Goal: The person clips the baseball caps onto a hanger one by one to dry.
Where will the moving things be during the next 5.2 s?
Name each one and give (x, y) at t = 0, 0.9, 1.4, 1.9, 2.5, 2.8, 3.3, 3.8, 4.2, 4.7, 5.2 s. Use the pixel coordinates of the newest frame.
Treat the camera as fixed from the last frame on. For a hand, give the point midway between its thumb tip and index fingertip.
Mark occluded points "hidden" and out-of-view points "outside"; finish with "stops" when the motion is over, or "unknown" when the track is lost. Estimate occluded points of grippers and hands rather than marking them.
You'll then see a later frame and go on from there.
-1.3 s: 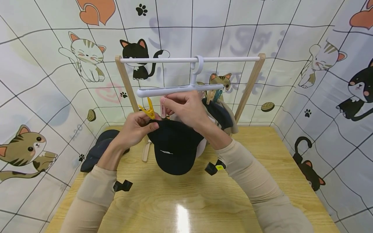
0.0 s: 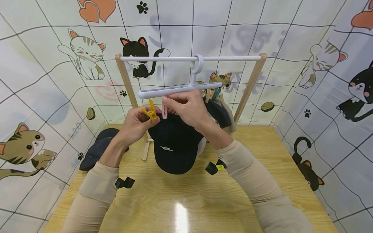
black baseball cap: (174, 144) (174, 143) (174, 139) (174, 138) (175, 136) (174, 134) (171, 145) stops
navy baseball cap with lettering: (99, 147) (99, 147) (99, 147) (99, 147) (99, 147) (99, 147) (99, 147) (99, 147) (108, 143) (110, 143) (112, 143)
pink clothespin: (164, 109) (165, 110) (165, 110) (163, 109) (162, 108) (161, 107) (161, 106) (160, 105) (159, 105) (160, 104) (161, 101)
left hand: (162, 117) (163, 114) (162, 113) (161, 112) (161, 109) (159, 108) (137, 112) (115, 126) (107, 142) (108, 152) (110, 151)

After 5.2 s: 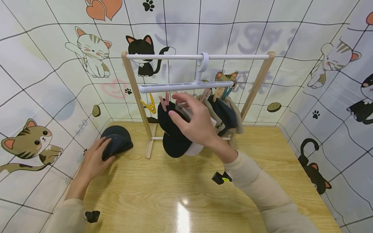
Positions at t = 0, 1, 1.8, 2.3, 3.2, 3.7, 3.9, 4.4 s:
navy baseball cap with lettering: (117, 141) (118, 139) (116, 141) (115, 145) (120, 161) (131, 158) (134, 158) (143, 161)
left hand: (115, 148) (115, 147) (104, 143) (103, 139) (122, 142) (126, 142) (128, 143) (132, 143)
right hand: (174, 104) (153, 111) (152, 105) (150, 105) stops

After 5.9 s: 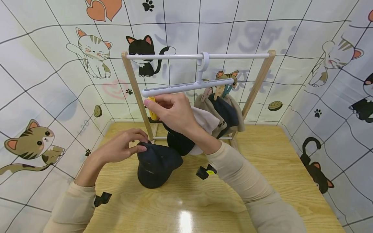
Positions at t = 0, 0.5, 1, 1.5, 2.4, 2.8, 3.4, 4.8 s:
navy baseball cap with lettering: (157, 164) (157, 164) (157, 163) (157, 160) (158, 156) (160, 154) (163, 151) (163, 150)
left hand: (149, 148) (150, 148) (150, 148) (150, 146) (152, 136) (152, 133) (153, 129) (153, 123)

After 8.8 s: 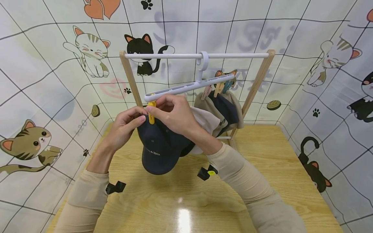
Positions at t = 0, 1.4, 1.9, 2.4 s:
navy baseball cap with lettering: (161, 145) (164, 137) (164, 130) (164, 130)
yellow clothespin: (152, 113) (150, 108) (150, 106) (148, 103)
left hand: (148, 117) (153, 113) (153, 110) (151, 106)
right hand: (153, 109) (170, 115) (195, 132) (207, 144)

